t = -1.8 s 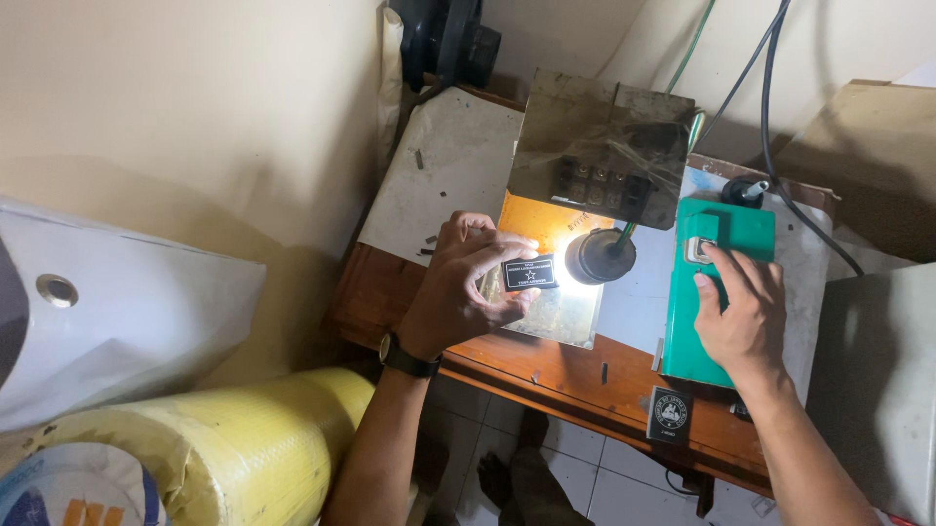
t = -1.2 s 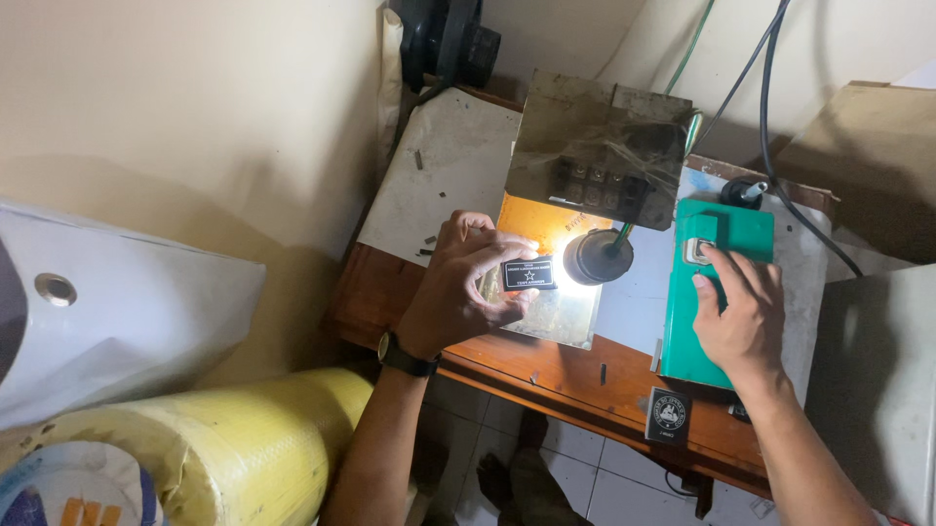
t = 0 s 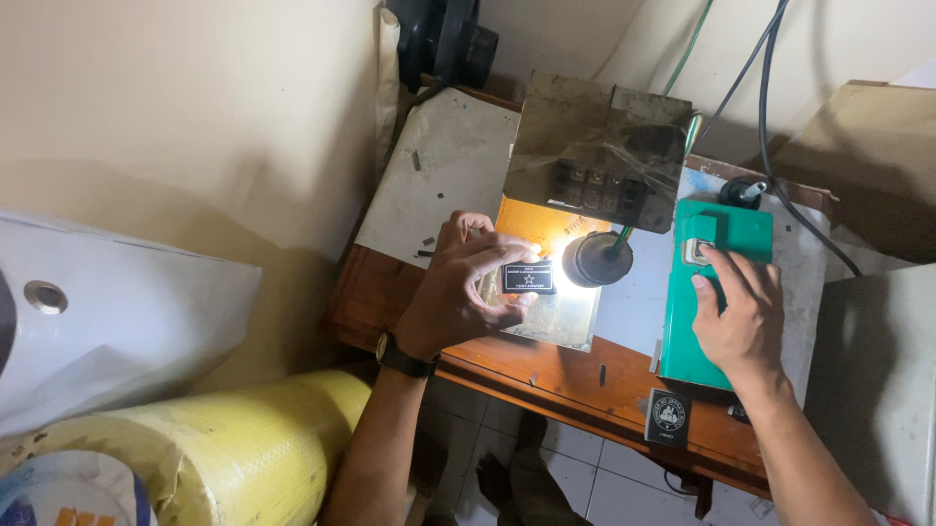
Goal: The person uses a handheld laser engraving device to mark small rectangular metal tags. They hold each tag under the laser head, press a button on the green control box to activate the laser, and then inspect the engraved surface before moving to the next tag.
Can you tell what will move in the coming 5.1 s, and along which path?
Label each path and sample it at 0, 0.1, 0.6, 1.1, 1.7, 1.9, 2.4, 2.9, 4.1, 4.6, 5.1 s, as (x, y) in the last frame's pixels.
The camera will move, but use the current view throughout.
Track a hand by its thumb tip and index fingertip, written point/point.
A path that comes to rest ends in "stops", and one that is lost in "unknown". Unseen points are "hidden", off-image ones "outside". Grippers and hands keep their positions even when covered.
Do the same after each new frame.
black rectangular tag with white star and text: (528, 278) (528, 278) (527, 279) (528, 282) (493, 273) (497, 293) (544, 371) (550, 386) (561, 371) (564, 333) (561, 319)
left hand: (518, 297)/(534, 254) (516, 295)/(532, 254) (519, 298)/(534, 257) (527, 303)/(534, 260) (491, 296)/(497, 254) (502, 314)/(497, 276) (549, 389)/(549, 356) (559, 412)/(557, 371) (555, 390)/(562, 344) (570, 377)/(533, 304) (569, 361)/(545, 295)
right hand: (702, 276)/(702, 250) (702, 276)/(703, 249) (701, 275)/(703, 249) (701, 277)/(703, 250) (702, 275)/(704, 248) (700, 276)/(703, 248) (600, 381)/(598, 338) (585, 392)/(580, 361) (578, 405)/(614, 321) (562, 371)/(630, 335) (560, 356)/(620, 328)

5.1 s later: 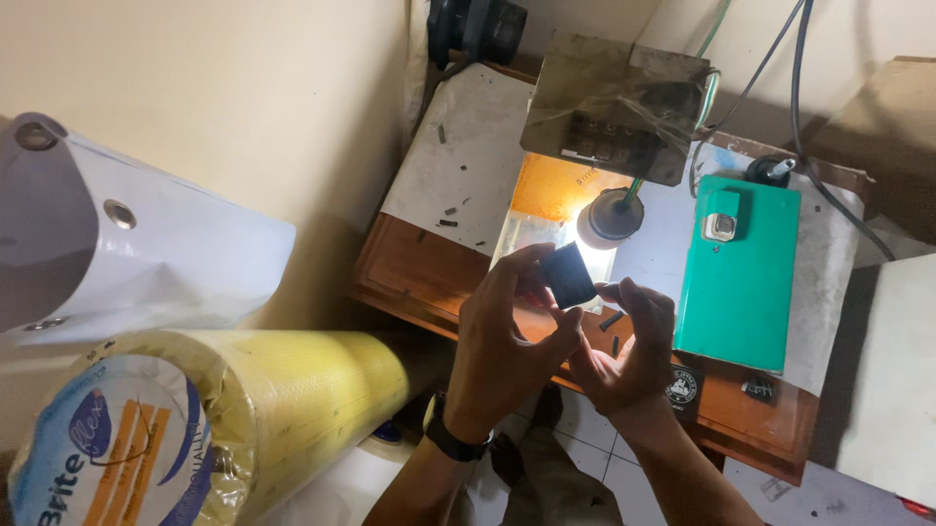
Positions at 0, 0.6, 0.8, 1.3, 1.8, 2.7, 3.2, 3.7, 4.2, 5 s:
black rectangular tag with white star and text: (567, 275) (562, 278) (562, 279) (528, 247) (546, 196) (551, 195) (550, 195) (545, 194) (547, 198) (551, 205)
left hand: (573, 315)/(553, 251) (567, 306)/(560, 252) (560, 309)/(558, 255) (523, 276)/(516, 226) (537, 221)/(541, 175) (547, 221)/(542, 173) (546, 223)/(541, 174) (540, 219)/(531, 171) (539, 217)/(537, 181) (541, 225)/(543, 189)
right hand: (568, 318)/(625, 288) (594, 301)/(606, 274) (584, 302)/(597, 280) (622, 309)/(616, 292) (730, 250)/(745, 219) (718, 252)/(733, 221) (714, 252)/(726, 221) stops

